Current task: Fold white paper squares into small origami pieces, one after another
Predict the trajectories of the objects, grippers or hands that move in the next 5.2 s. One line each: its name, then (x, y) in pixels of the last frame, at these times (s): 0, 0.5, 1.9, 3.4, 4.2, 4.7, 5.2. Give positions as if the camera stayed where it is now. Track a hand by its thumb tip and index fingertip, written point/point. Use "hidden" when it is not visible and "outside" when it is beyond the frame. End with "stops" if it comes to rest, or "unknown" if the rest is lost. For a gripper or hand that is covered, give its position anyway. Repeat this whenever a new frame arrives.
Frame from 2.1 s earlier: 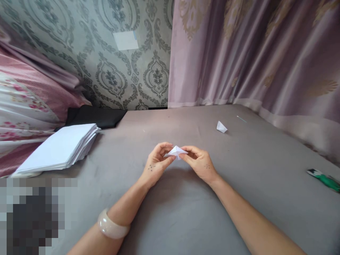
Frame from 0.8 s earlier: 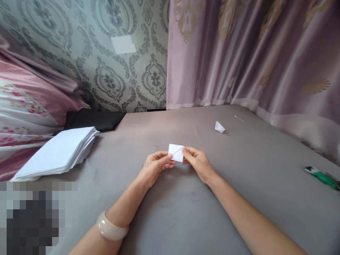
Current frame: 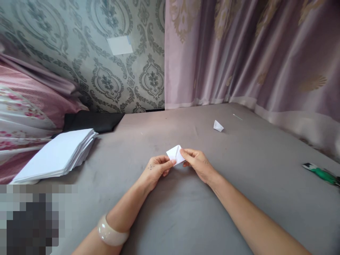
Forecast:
white folded origami paper: (176, 154) (176, 156) (172, 161) stops
left hand: (177, 161)/(174, 165) (175, 158)/(173, 162) (169, 167)/(171, 162) (167, 158)/(166, 161) (167, 158)/(166, 162) (164, 153)/(165, 161) (166, 160)/(163, 165)
right hand: (180, 151)/(176, 156) (178, 156)/(177, 160) (181, 166)/(174, 163) (180, 156)/(180, 163) (181, 159)/(180, 163) stops

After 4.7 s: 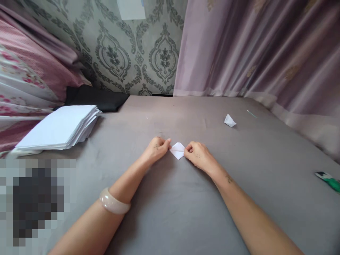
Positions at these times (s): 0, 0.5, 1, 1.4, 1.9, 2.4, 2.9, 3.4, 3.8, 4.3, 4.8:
left hand: (171, 141)/(171, 149) (172, 148)/(168, 153) (170, 148)/(169, 151) (172, 147)/(180, 146) (171, 148)/(181, 146) (169, 149)/(181, 146) (162, 139)/(166, 135) (162, 139)/(166, 137) (169, 147)/(175, 146) (172, 147)/(175, 148) (175, 150)/(174, 149)
right hand: (186, 150)/(186, 153) (186, 150)/(186, 154) (186, 149)/(186, 153) (186, 149)/(191, 147) (188, 150)/(181, 147) (184, 156)/(175, 151) (181, 156)/(173, 151) (177, 158)/(170, 150) (179, 159)/(171, 150) (181, 157)/(174, 151) (184, 155)/(176, 152)

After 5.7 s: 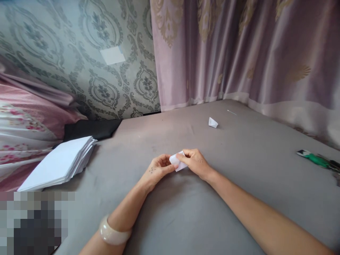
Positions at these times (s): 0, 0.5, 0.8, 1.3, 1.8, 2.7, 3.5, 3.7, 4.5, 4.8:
white folded origami paper: (178, 161) (173, 152) (173, 156) stops
left hand: (178, 164)/(177, 161) (171, 155)/(169, 157) (173, 160)/(172, 158) (167, 158)/(169, 156) (167, 162)/(171, 165) (168, 159)/(167, 162) (167, 160)/(165, 164) (168, 160)/(166, 164) (165, 161)/(175, 159) (166, 161)/(176, 159)
right hand: (176, 155)/(176, 161) (172, 157)/(170, 157) (174, 159)/(177, 163) (179, 156)/(179, 161) (180, 162)/(178, 164) (180, 157)/(181, 160) (179, 158)/(182, 160) (179, 158)/(183, 160) (184, 157)/(176, 157) (182, 161)/(172, 160)

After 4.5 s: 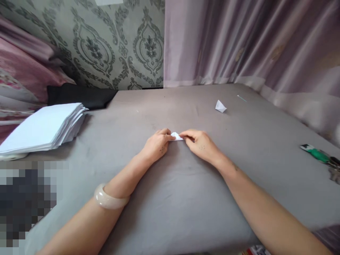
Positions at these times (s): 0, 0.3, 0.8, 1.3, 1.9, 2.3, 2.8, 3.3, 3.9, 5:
white folded origami paper: (176, 137) (175, 136) (174, 137) (172, 137) (171, 137) (174, 136) (176, 136) (180, 134) (174, 128) (180, 131)
left hand: (166, 140)/(177, 139) (167, 140)/(177, 139) (167, 138)/(171, 133) (158, 134)/(162, 130) (158, 134)/(163, 132) (168, 136)/(171, 135) (172, 138)/(170, 128) (179, 138)/(179, 133) (174, 133)/(172, 129) (178, 133)/(180, 131)
right hand: (188, 138)/(178, 137) (185, 141)/(174, 140) (186, 140)/(177, 138) (172, 148)/(168, 140) (171, 151)/(169, 138) (175, 146)/(171, 139) (185, 131)/(181, 131) (182, 131)/(178, 132) (186, 133)/(179, 126) (182, 133)/(176, 134)

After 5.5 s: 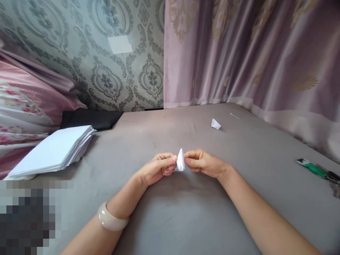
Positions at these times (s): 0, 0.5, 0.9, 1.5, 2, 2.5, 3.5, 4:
white folded origami paper: (181, 161) (178, 161) (177, 150) (175, 154) (179, 154) (180, 152) (177, 158) (177, 159)
left hand: (178, 158)/(175, 166) (179, 161)/(177, 161) (178, 156)/(173, 143) (179, 156)/(175, 148) (177, 153)/(177, 150) (179, 157)/(179, 155) (172, 152)/(169, 156) (174, 164)/(176, 161)
right hand: (185, 161)/(180, 165) (181, 161)/(179, 161) (178, 154)/(180, 145) (179, 155)/(177, 155) (185, 145)/(178, 149) (181, 149)/(177, 151) (180, 154)/(178, 159) (183, 157)/(178, 158)

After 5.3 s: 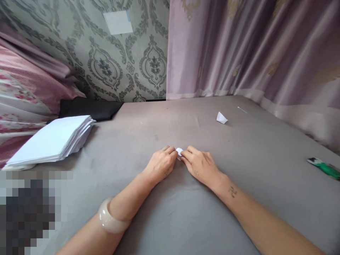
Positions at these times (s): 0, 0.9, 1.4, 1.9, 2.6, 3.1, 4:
white folded origami paper: (179, 153) (179, 154) (180, 154) (180, 154) (180, 153) (180, 155) (179, 145)
left hand: (176, 157)/(176, 160) (176, 152)/(176, 157) (176, 153)/(176, 156) (177, 154)/(175, 156) (178, 154)/(177, 153) (180, 155)/(177, 152) (173, 147)/(173, 146)
right hand: (183, 157)/(183, 157) (184, 152)/(182, 157) (182, 153)/(186, 158) (179, 156)/(185, 156) (182, 153)/(189, 155) (182, 154)/(178, 151) (178, 149)/(178, 143)

